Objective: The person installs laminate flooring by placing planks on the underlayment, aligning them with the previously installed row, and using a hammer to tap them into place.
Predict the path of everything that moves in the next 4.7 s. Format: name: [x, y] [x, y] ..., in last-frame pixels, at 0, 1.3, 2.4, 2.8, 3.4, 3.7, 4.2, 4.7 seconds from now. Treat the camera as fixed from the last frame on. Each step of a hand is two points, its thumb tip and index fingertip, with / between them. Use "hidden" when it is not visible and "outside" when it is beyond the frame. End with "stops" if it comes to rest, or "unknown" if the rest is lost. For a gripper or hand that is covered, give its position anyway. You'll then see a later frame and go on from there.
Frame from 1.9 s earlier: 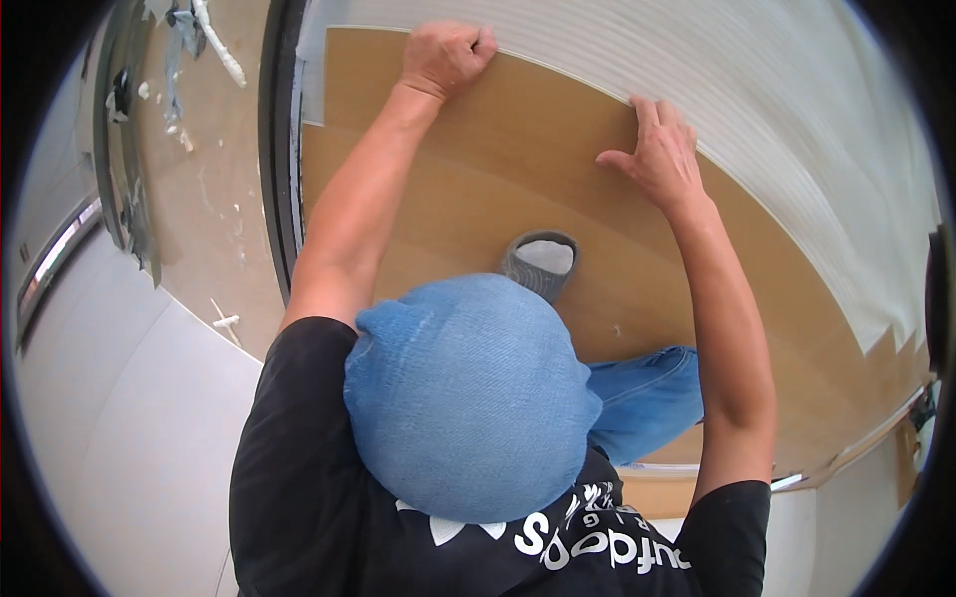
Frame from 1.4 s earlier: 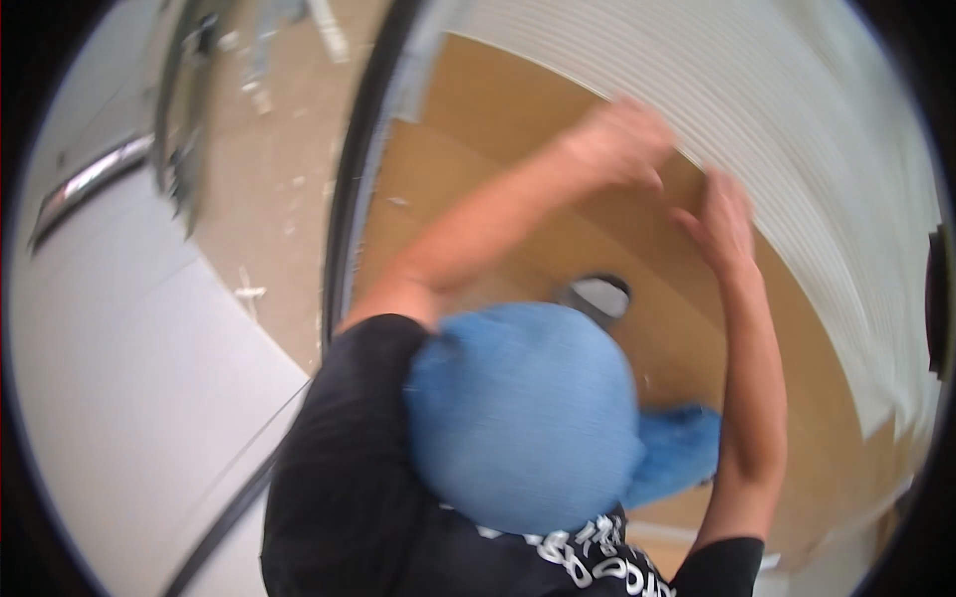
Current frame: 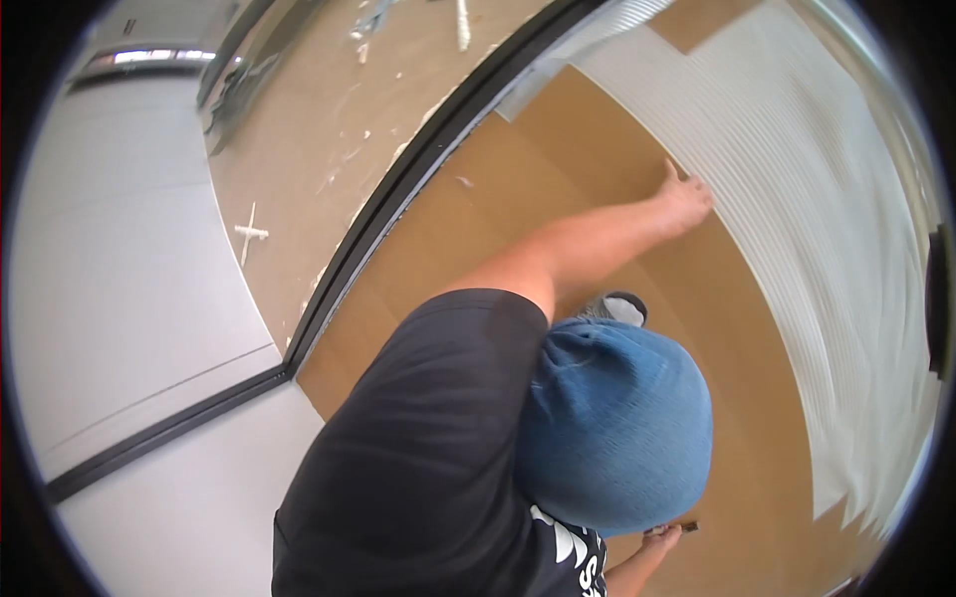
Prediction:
claw hammer with yellow-green handle: [671, 531] [719, 148] [817, 356] [832, 408] [838, 429] [836, 437] stops
light brown laminate plank: [690, 306] [703, 274] [731, 318] [755, 356] [762, 368] stops
left hand: [693, 214]/[704, 200] [691, 239]/[710, 212] [677, 248]/[719, 219] [724, 312]/[762, 292] stops
right hand: [675, 521]/[669, 518] [729, 181]/[737, 160] [826, 380]/[830, 372] [840, 428]/[846, 418] [848, 449]/[851, 439] [843, 453]/[849, 444] [845, 459]/[851, 452] [842, 463]/[845, 461]

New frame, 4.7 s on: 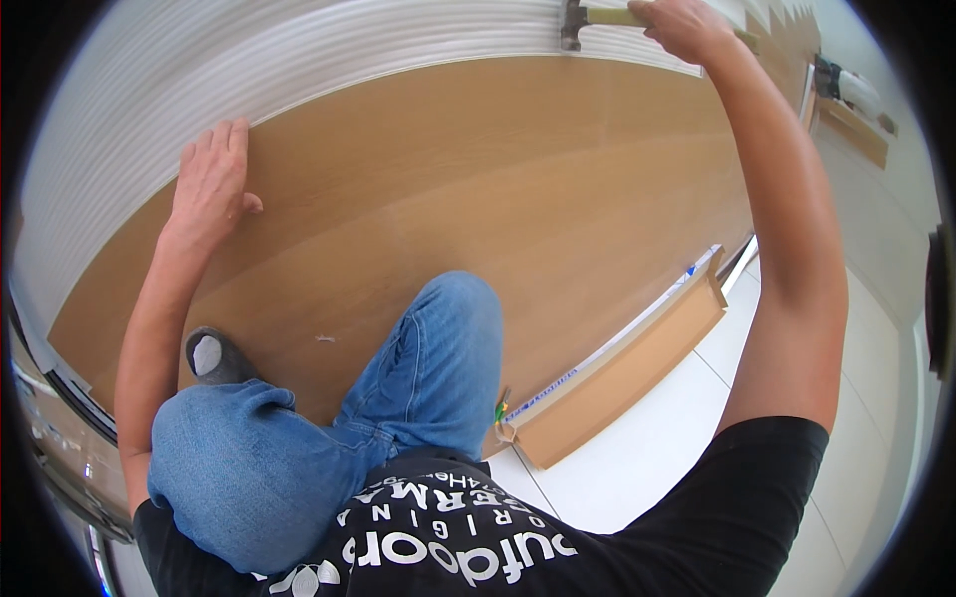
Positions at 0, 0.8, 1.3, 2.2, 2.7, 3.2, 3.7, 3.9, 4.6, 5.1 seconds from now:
claw hammer with yellow-green handle: [618, 16] [563, 284] hidden hidden hidden hidden [515, 277] [515, 277] [539, 292] [552, 320]
light brown laminate plank: [381, 137] [268, 173] [343, 102] stops
left hand: [243, 204]/[242, 121] [186, 187]/[159, 147] [117, 240]/[93, 219] [154, 212]/[132, 194] [153, 215]/[128, 196] [92, 324]/[70, 335] [70, 270]/[48, 280] [132, 336]/[108, 332] [110, 335]/[96, 310] [92, 303]/[90, 263]
right hand: [652, 34]/[655, 28] [534, 307]/[543, 299] [553, 225]/[562, 215] [256, 111]/[257, 105] [261, 140]/[252, 113] [301, 179]/[302, 132] [258, 179]/[275, 118] [358, 180]/[392, 137] [538, 319]/[546, 319] [495, 386]/[486, 383]

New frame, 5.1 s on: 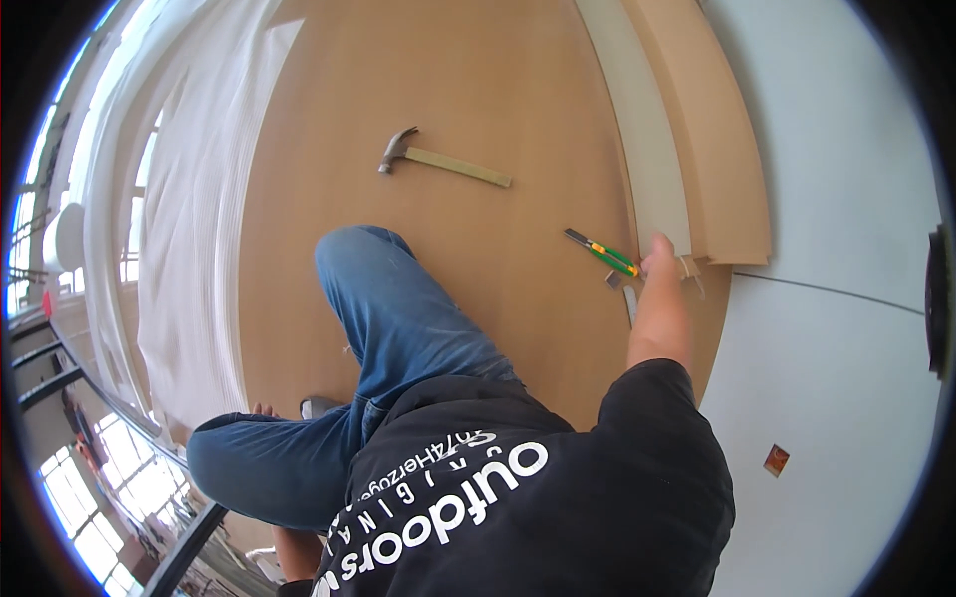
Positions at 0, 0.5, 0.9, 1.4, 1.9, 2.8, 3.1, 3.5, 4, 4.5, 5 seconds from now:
claw hammer with yellow-green handle: [445, 163] [445, 163] [445, 163] [445, 163] [445, 163] [445, 163] [445, 163] [445, 163] [445, 163] [429, 155] [466, 167]
light brown laminate plank: [645, 131] [633, 79] [635, 85] [473, 79] [431, 47] [315, 3] outside [134, 169] [288, 166] [262, 164] [260, 170]
left hand: [251, 426]/[252, 420] [206, 360]/[213, 338] [225, 316]/[236, 308] [388, 160]/[380, 168] [250, 226]/[239, 206] [202, 279]/[182, 264] [116, 225]/[108, 176] unknown
right hand: [654, 233]/[649, 241] [662, 220]/[649, 229] [679, 240]/[673, 250] [374, 269]/[371, 270] [464, 22]/[452, 49] outside unknown

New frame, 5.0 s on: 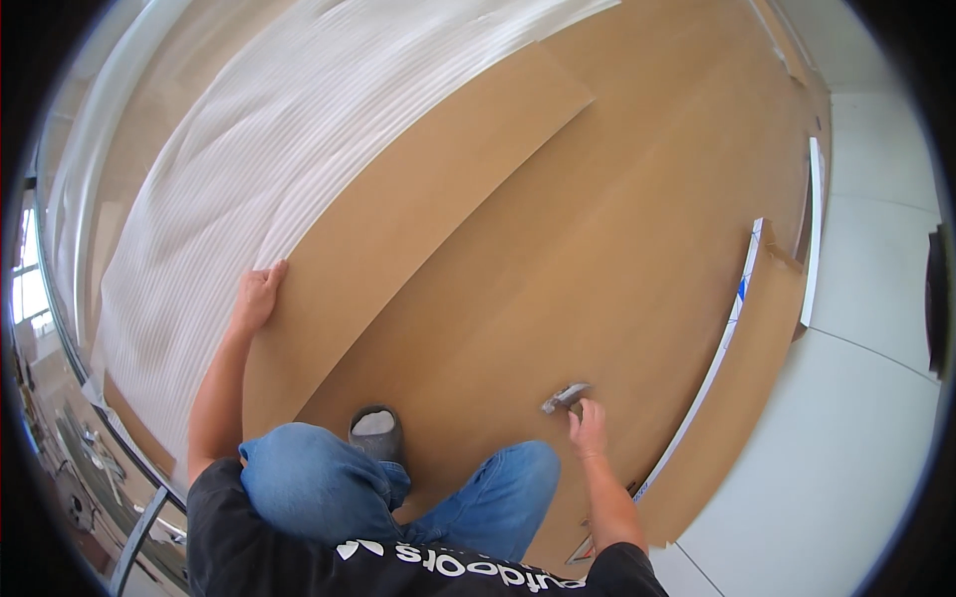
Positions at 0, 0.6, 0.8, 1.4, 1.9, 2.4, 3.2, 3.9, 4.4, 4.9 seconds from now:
claw hammer with yellow-green handle: [578, 416] [625, 337] stops
light brown laminate plank: [385, 239] [388, 227] [385, 222] [424, 188] [431, 184] [416, 198] [391, 225] [385, 218] [346, 267] [345, 295]
left hand: [281, 262]/[279, 288] [276, 257]/[272, 284] [274, 263]/[268, 293] [271, 280]/[260, 311] [271, 282]/[258, 311] [272, 294]/[260, 312] [304, 259]/[288, 277] [280, 337]/[254, 314] [281, 329]/[254, 310] [300, 325]/[276, 308]
right hand: [570, 413]/[582, 396] [547, 201]/[572, 179] [505, 168]/[531, 147] [495, 180]/[518, 157] [497, 183]/[519, 160] [488, 178]/[509, 152] [509, 179]/[519, 152] [479, 224]/[477, 191] [483, 220]/[480, 188] [458, 247]/[446, 220]

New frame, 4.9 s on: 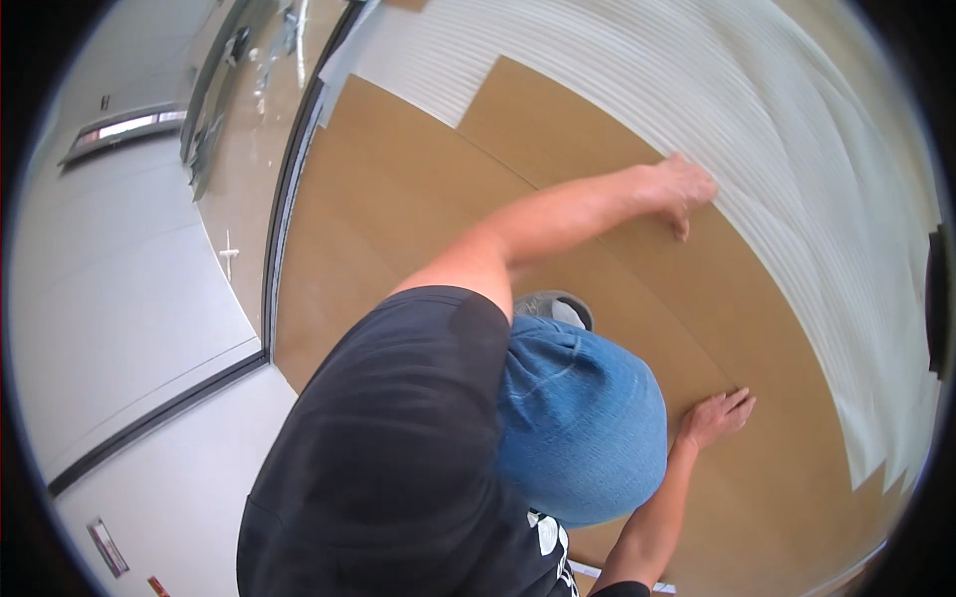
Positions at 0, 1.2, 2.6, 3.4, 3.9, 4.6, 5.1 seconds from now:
claw hammer with yellow-green handle: [639, 511] [639, 511] [639, 511] [639, 511] [639, 511] [639, 511] [616, 500]
light brown laminate plank: [699, 284] [736, 329] [693, 262] [684, 255] [660, 226] [688, 254] [739, 303]
left hand: [678, 235]/[693, 200] [662, 167]/[655, 159] [704, 183]/[667, 191] [693, 191]/[666, 182] [604, 174]/[636, 145] [586, 163]/[616, 144] [582, 152]/[638, 113]
right hand: [723, 393]/[747, 386] [699, 395]/[732, 395] [703, 384]/[732, 382] [632, 311]/[653, 282] [604, 283]/[622, 252] [673, 377]/[700, 371] [592, 498]/[606, 512]

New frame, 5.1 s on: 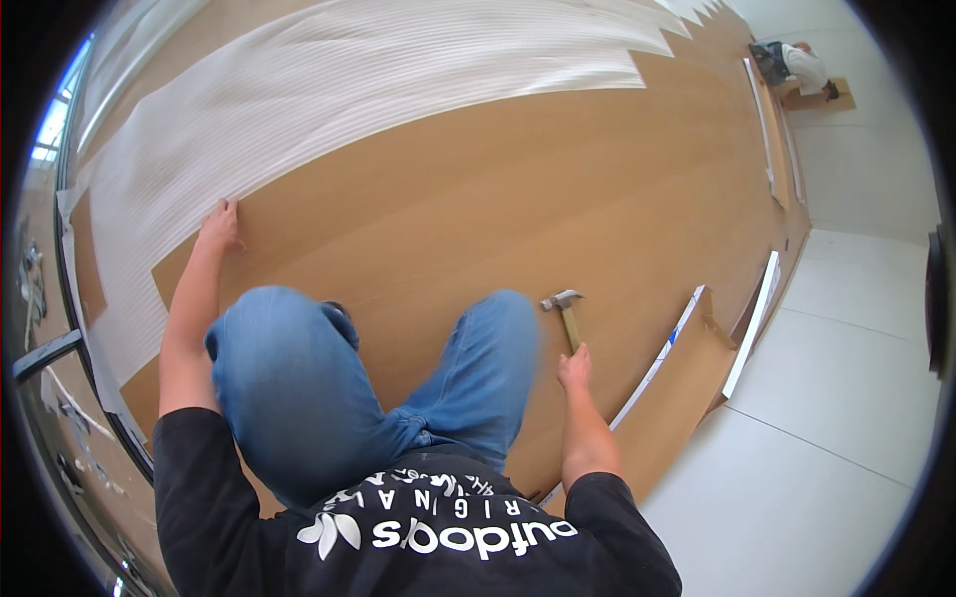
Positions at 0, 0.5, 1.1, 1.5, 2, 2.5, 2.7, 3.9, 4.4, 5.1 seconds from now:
claw hammer with yellow-green handle: [572, 331] [566, 332] [526, 85] [481, 58] [488, 61] [507, 62] [532, 49] [571, 55] [574, 53] [609, 191]
light brown laminate plank: [403, 172] [416, 167] [405, 175] [414, 174] [430, 157] [446, 154] [459, 150] [467, 147] [469, 148] [389, 184]
left hand: [242, 252]/[237, 198] [277, 233]/[256, 202] [397, 173]/[385, 142] [396, 179]/[386, 146] [390, 178]/[385, 140] [387, 177]/[381, 134] [386, 176]/[383, 132] [384, 177]/[382, 133] [385, 176]/[384, 132] [407, 155]/[396, 132]
right hand: [562, 355]/[584, 344] [558, 347]/[568, 344] [563, 108]/[561, 91] [513, 64]/[507, 55] [517, 58]/[507, 51] [539, 60]/[540, 57] [555, 54]/[555, 51] [597, 58]/[590, 50] [600, 55]/[593, 48] [594, 218]/[596, 223]

